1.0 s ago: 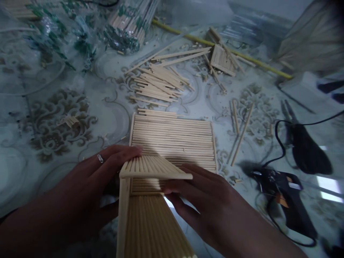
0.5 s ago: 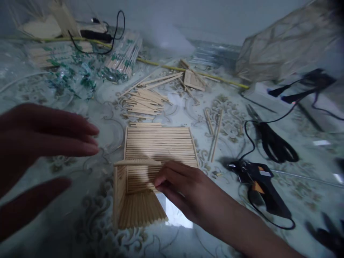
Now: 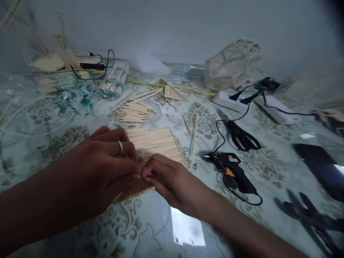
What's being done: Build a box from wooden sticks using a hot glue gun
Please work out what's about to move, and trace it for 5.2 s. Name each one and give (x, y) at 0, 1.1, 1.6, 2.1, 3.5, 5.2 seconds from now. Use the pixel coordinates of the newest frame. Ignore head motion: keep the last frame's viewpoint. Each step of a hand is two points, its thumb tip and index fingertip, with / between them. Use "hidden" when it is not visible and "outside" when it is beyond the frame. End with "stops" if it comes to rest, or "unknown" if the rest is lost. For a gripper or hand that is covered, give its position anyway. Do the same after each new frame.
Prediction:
black cutting pliers: (311, 216) (311, 216) hidden hidden (166, 177) (153, 135)
right hand: (146, 177)/(145, 183) (310, 229)/(311, 204) unknown

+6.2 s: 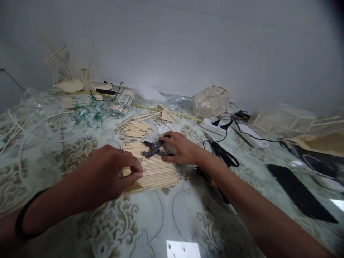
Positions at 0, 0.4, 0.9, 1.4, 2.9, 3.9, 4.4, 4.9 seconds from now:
black cutting pliers: (156, 148) (175, 155) (155, 182) (153, 181) (172, 143) stops
short wooden stick: (142, 171) (145, 174) (145, 179) (146, 183) (146, 176) (144, 177) (144, 183) (148, 176)
left hand: (136, 172)/(137, 176) (138, 175)/(142, 179) (150, 173)/(136, 185) (141, 178)/(137, 187) (144, 174)/(144, 183) (126, 207)/(127, 145) (123, 195)/(128, 161) (120, 167)/(126, 156)
right hand: (162, 159)/(158, 141) (178, 159)/(174, 146) (162, 173)/(159, 158) (162, 175)/(156, 162) (167, 144)/(178, 142) (148, 168)/(155, 179) (142, 175)/(148, 183) (152, 162)/(157, 175)

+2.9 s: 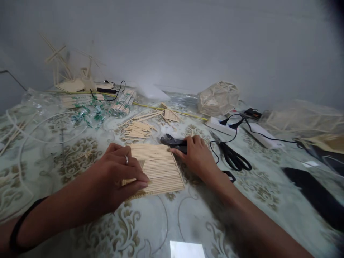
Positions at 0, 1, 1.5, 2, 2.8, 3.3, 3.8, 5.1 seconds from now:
short wooden stick: (147, 182) (144, 180) (143, 183) (148, 176) (150, 175) (144, 165) (148, 168) (162, 151)
left hand: (145, 180)/(146, 191) (126, 218)/(126, 148) (123, 201)/(129, 164) (118, 173)/(126, 160) (139, 189)/(157, 177) (147, 173)/(155, 176) (153, 175)/(155, 187) (165, 175)/(157, 170)
right hand: (171, 145)/(182, 142) (150, 173)/(158, 184) (144, 179)/(150, 188) (154, 166)/(160, 180) (162, 166)/(166, 179) (155, 167)/(164, 176) (151, 172)/(133, 165) (159, 162)/(152, 136)

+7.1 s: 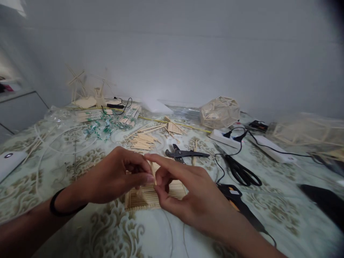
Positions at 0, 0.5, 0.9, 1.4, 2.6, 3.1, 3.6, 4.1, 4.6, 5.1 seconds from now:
short wooden stick: (154, 174) (154, 181) (156, 172) (154, 178) (150, 174) (159, 181) (158, 173) (162, 190) (164, 177) (158, 178)
left hand: (155, 179)/(150, 187) (152, 187)/(152, 195) (158, 180)/(154, 185) (155, 183)/(153, 190) (156, 179)/(141, 180) (153, 180)/(141, 181) (154, 165)/(149, 175) (154, 184)/(148, 191) (154, 170)/(153, 177) (152, 174)/(149, 174)
right hand: (161, 186)/(141, 158) (162, 201)/(138, 167) (163, 188)/(141, 159) (162, 195)/(138, 163) (155, 196)/(136, 156) (162, 209)/(138, 167) (163, 196)/(143, 157) (175, 213)/(141, 182) (172, 198)/(147, 162) (167, 192)/(141, 166)

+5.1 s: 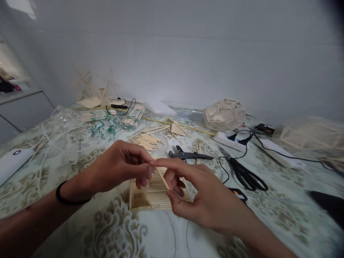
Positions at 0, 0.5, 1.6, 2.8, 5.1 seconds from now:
short wooden stick: (163, 178) (159, 173) (165, 161) (156, 166) hidden
left hand: (158, 174)/(154, 174) (147, 165)/(141, 169) (151, 168)/(147, 179) (157, 175)/(150, 184) (153, 157)/(146, 159)
right hand: (172, 193)/(146, 166) (168, 183)/(145, 159) (162, 164)/(166, 178) (158, 176)/(145, 160) (144, 195)/(145, 212)

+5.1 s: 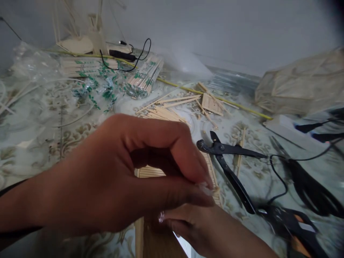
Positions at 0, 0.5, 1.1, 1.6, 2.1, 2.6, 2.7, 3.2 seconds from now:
clear plastic scrap: (205, 190) (193, 200) (194, 213) (197, 212) (218, 227) hidden (257, 237) hidden
right hand: (157, 215)/(156, 240) (167, 203)/(169, 228) (191, 216)/(178, 206) (177, 229)/(176, 224) (214, 226)/(201, 217) unknown

